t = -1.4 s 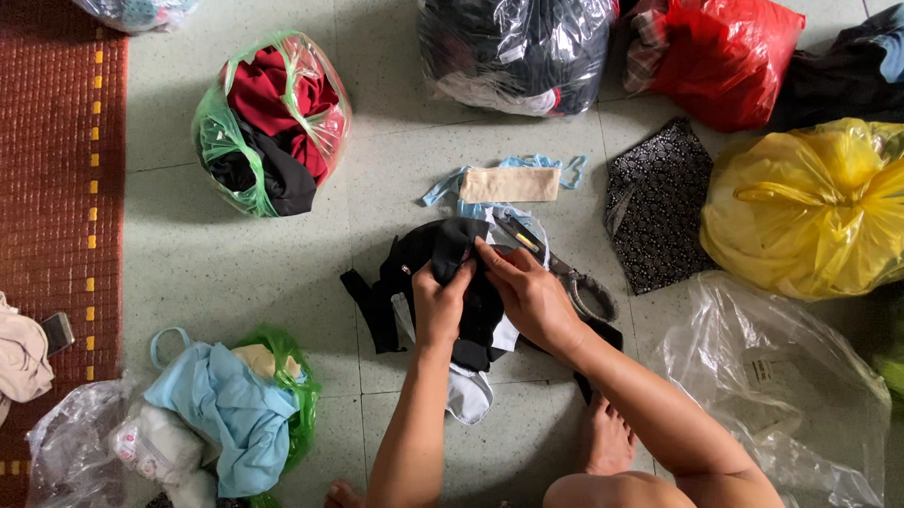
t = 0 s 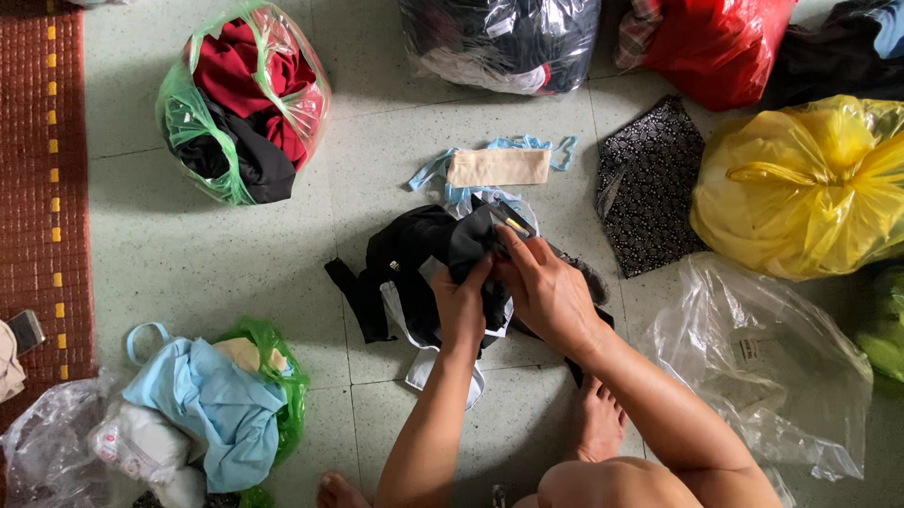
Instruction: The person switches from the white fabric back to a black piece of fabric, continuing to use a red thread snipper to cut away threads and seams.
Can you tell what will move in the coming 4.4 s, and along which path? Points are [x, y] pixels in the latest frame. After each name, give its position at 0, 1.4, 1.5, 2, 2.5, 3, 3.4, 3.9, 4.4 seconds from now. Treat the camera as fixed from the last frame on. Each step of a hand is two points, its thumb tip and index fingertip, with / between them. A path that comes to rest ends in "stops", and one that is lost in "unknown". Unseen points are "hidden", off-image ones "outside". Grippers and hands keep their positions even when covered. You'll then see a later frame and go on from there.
black fabric piece: [473, 254] [469, 253] [468, 254] [461, 240] [447, 242] [450, 235] [475, 248] [483, 257] [474, 249]
red thread snipper: hidden hidden hidden hidden [509, 242] [531, 235] [547, 229] [535, 206] [521, 213]
left hand: [489, 252]/[491, 249] [480, 264]/[478, 268] [485, 257]/[479, 262] [458, 254]/[462, 256] [457, 240]/[454, 247] [468, 248]/[462, 244] [480, 253]/[474, 255] [503, 270]/[495, 269] [513, 259]/[497, 266]
right hand: [504, 269]/[498, 228] [500, 266]/[489, 240] [499, 267]/[486, 248] [516, 228]/[496, 205] [489, 254]/[482, 215] [489, 263]/[476, 232] [515, 245]/[515, 210] [497, 228]/[511, 227] [493, 225]/[510, 232]

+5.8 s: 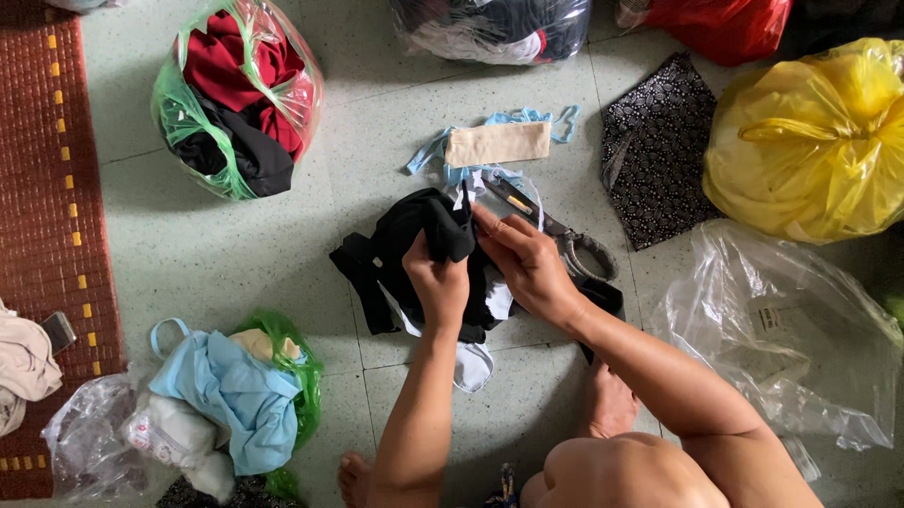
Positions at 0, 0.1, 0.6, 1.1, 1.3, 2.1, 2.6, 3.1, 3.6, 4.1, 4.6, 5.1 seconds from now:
black fabric piece: [451, 237] [451, 237] [442, 227] [443, 229] [425, 226] [434, 239] [442, 240] [440, 243] [465, 257] [496, 280] [496, 287] [497, 294]
red thread snipper: hidden hidden hidden hidden [505, 235] [486, 243] [509, 232] [532, 221] [554, 210] [542, 238] [549, 249] [536, 224]
left hand: [461, 231]/[457, 223] [457, 230]/[460, 220] [466, 229]/[456, 212] [464, 232]/[456, 218] [453, 217]/[423, 221] [461, 226]/[444, 209] [465, 227]/[456, 214] [461, 231]/[449, 218] [445, 224]/[467, 230] [468, 265]/[499, 241] [452, 287]/[474, 228] [491, 269]/[483, 248]
right hand: [486, 241]/[472, 207] [487, 237]/[474, 204] [478, 239]/[467, 197] [481, 237]/[464, 207] [489, 251]/[480, 208] [484, 255]/[478, 217] [489, 249]/[475, 212] [485, 248]/[469, 209] [528, 227]/[522, 226] [509, 267]/[505, 250] [506, 269]/[496, 262] [500, 253]/[504, 243]

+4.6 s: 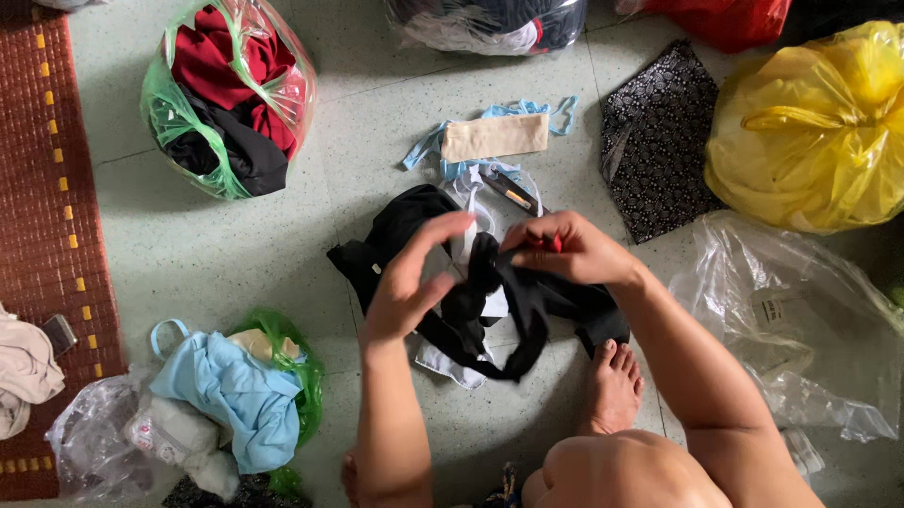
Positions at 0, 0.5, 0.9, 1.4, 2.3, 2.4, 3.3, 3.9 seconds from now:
black fabric piece: [494, 282] [496, 289] [473, 280] [469, 293] [470, 300] stops
red thread snipper: [548, 243] [535, 217] [520, 216] [481, 254] [498, 259] [484, 252] [480, 258] hidden
left hand: [449, 284]/[471, 222] [490, 264]/[481, 243] [458, 245]/[457, 243] [461, 253]/[462, 250] [468, 262]/[466, 263] [465, 258]/[464, 262] [460, 259]/[458, 263] [449, 256]/[452, 260]
right hand: [505, 264]/[494, 256] [499, 247]/[502, 237] [509, 230]/[503, 191] [488, 261]/[472, 230] [493, 273]/[474, 239] [491, 269]/[472, 236] [485, 272]/[465, 239] [471, 265]/[451, 233]

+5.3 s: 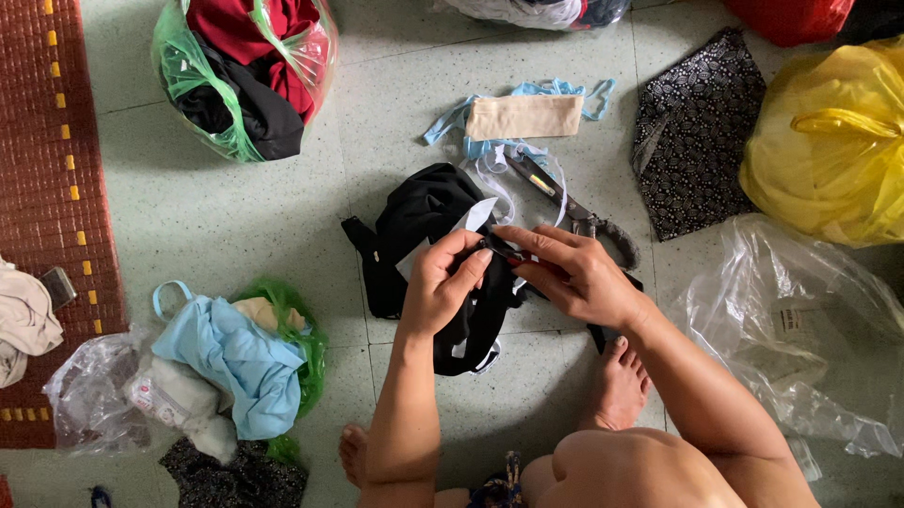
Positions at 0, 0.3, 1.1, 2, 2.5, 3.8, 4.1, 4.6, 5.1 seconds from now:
left hand: [487, 251]/[490, 262] [478, 253]/[481, 264] [478, 251]/[491, 257] [473, 252]/[481, 260] [476, 240]/[483, 243] [475, 242]/[476, 236] [470, 246]/[472, 239] [464, 240]/[466, 239] [476, 241]/[479, 243]
right hand: [519, 272]/[499, 232] [499, 265]/[477, 231] [510, 277]/[501, 239] [506, 266]/[485, 235] [505, 257]/[484, 227] [502, 259]/[491, 217] [507, 260]/[487, 223] [493, 257]/[473, 220] [495, 257]/[485, 217]

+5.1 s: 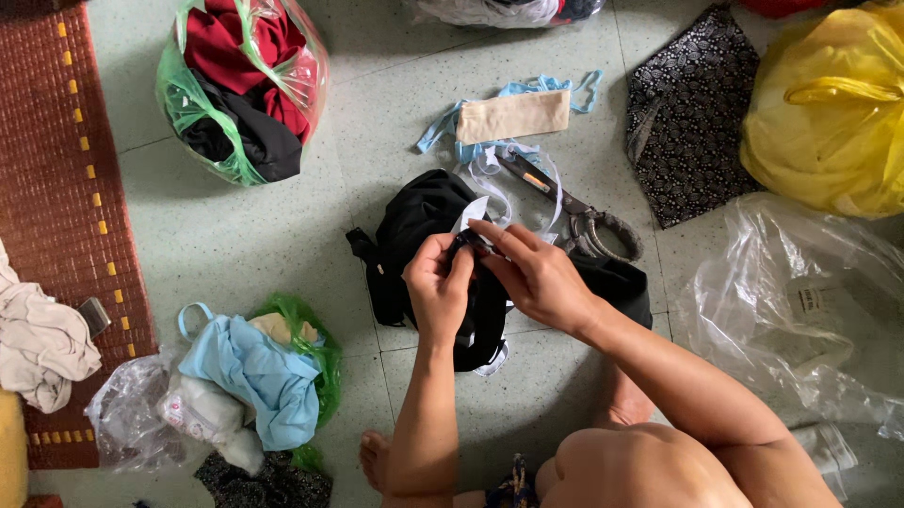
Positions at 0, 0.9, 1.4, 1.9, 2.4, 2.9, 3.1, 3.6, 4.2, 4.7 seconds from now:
red thread snipper: [487, 248] [505, 260] [514, 267] [480, 247] [484, 247] [488, 247] [481, 249] hidden hidden [499, 239]
left hand: [466, 246]/[470, 248] [457, 253]/[460, 254] [453, 256]/[459, 247] [454, 242]/[457, 238] [456, 246]/[457, 243] [450, 239]/[454, 239] [459, 239]/[462, 237] [451, 243]/[452, 241] stops

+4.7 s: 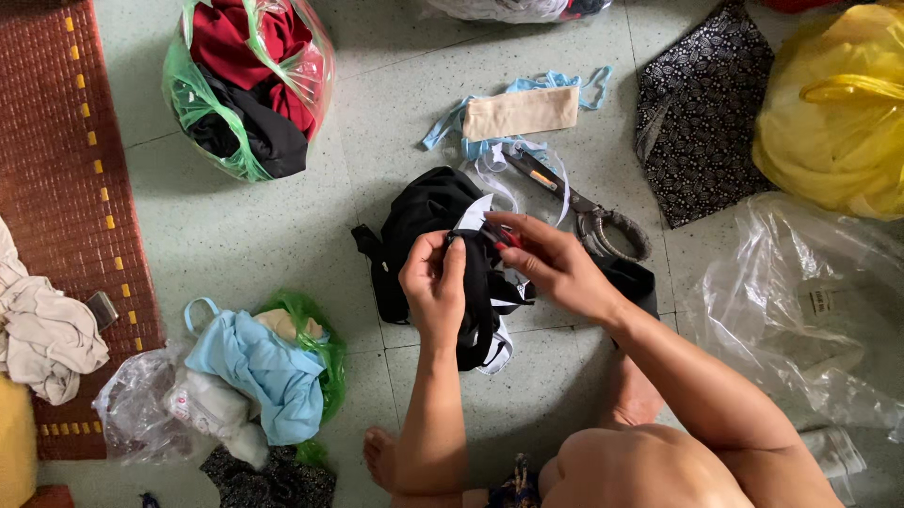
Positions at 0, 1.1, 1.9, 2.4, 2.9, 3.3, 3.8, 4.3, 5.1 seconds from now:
black fabric piece: [476, 294] [478, 285] [469, 284] [472, 283] [491, 294] [469, 279] [469, 280] [478, 271] [494, 251]
red thread snipper: [503, 238] hidden [494, 238] [498, 233] [502, 228] [506, 224] [489, 237] [511, 221] [543, 197]
left hand: [457, 242]/[458, 240] [464, 223]/[450, 207] [462, 231]/[462, 224] [463, 235]/[466, 229] [482, 246]/[489, 235] [459, 227]/[465, 224] [448, 228]/[467, 242] [467, 225]/[477, 229] [470, 236]/[481, 255]
right hand: [499, 254]/[484, 215] [486, 245]/[472, 239] [498, 252]/[481, 208] [493, 246]/[467, 215] [507, 213]/[488, 185] [481, 250]/[476, 206] [487, 250]/[485, 223] [494, 232]/[491, 211] [493, 251]/[491, 201]

